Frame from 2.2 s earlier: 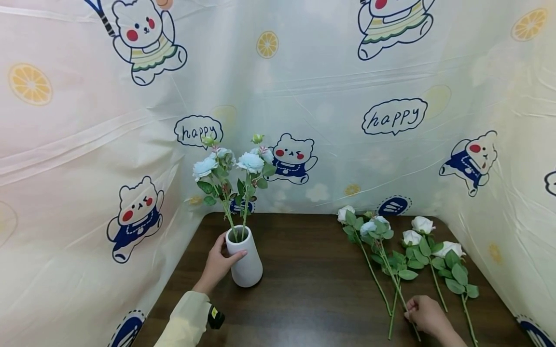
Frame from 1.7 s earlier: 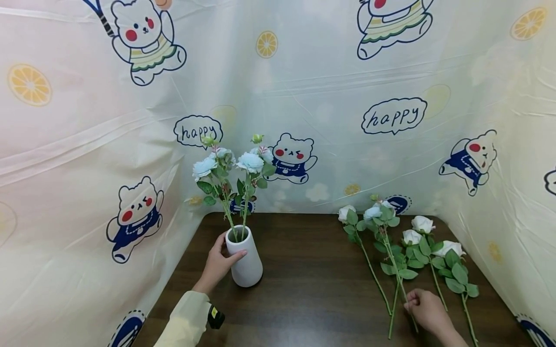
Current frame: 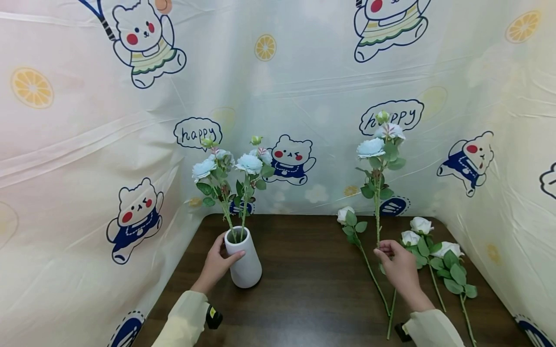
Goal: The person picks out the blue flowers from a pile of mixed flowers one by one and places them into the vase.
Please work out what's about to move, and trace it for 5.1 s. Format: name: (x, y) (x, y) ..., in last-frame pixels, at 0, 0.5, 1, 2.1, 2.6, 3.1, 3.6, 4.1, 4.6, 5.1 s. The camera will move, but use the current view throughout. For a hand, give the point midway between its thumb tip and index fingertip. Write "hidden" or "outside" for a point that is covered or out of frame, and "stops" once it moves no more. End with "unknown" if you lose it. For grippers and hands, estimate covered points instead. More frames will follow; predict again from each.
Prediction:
blue artificial flower stem: (378, 175) (364, 169) (351, 162) (328, 156) (313, 160) (300, 164) (292, 168) (290, 172) (290, 173) (285, 172)
left hand: (229, 241) (223, 238) (222, 232) (261, 213) (284, 209) (295, 207) (294, 210) (292, 213) (291, 215) (287, 214)
right hand: (370, 249) (356, 239) (345, 235) (322, 231) (309, 233) (301, 236) (295, 239) (293, 241) (292, 242) (288, 242)

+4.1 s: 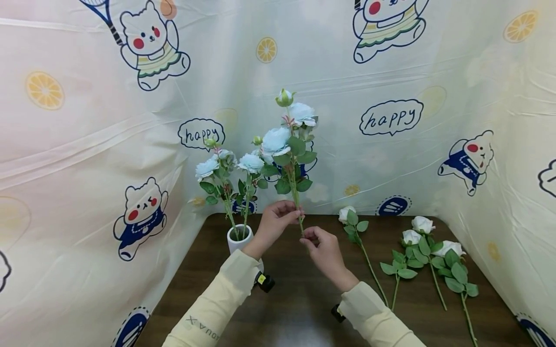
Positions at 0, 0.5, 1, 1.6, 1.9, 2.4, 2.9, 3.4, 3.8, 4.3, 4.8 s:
blue artificial flower stem: (290, 171) (290, 172) (286, 171) (269, 166) (254, 161) (230, 157) (207, 157) (194, 164) (190, 171) (196, 178) (200, 185)
left hand: (293, 210) (291, 212) (287, 212) (273, 207) (261, 203) (241, 197) (221, 195) (210, 198) (208, 205) (212, 214) (216, 220)
right hand: (294, 239) (292, 239) (288, 239) (284, 236) (281, 237) (267, 240) (251, 248) (244, 246) (239, 243) (235, 241) (236, 240)

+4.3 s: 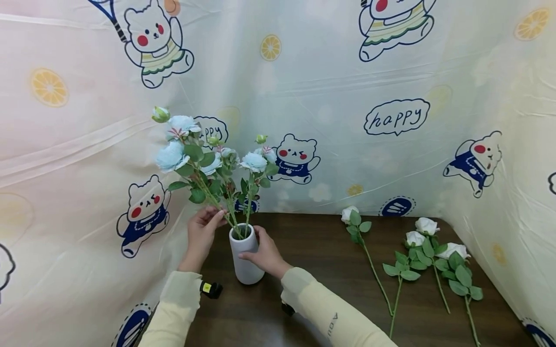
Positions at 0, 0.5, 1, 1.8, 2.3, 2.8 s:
blue artificial flower stem: (198, 176) (202, 183) (202, 188) (207, 190) (211, 191) hidden
left hand: (214, 213) (218, 219) (219, 221) (221, 223) (222, 225) unknown

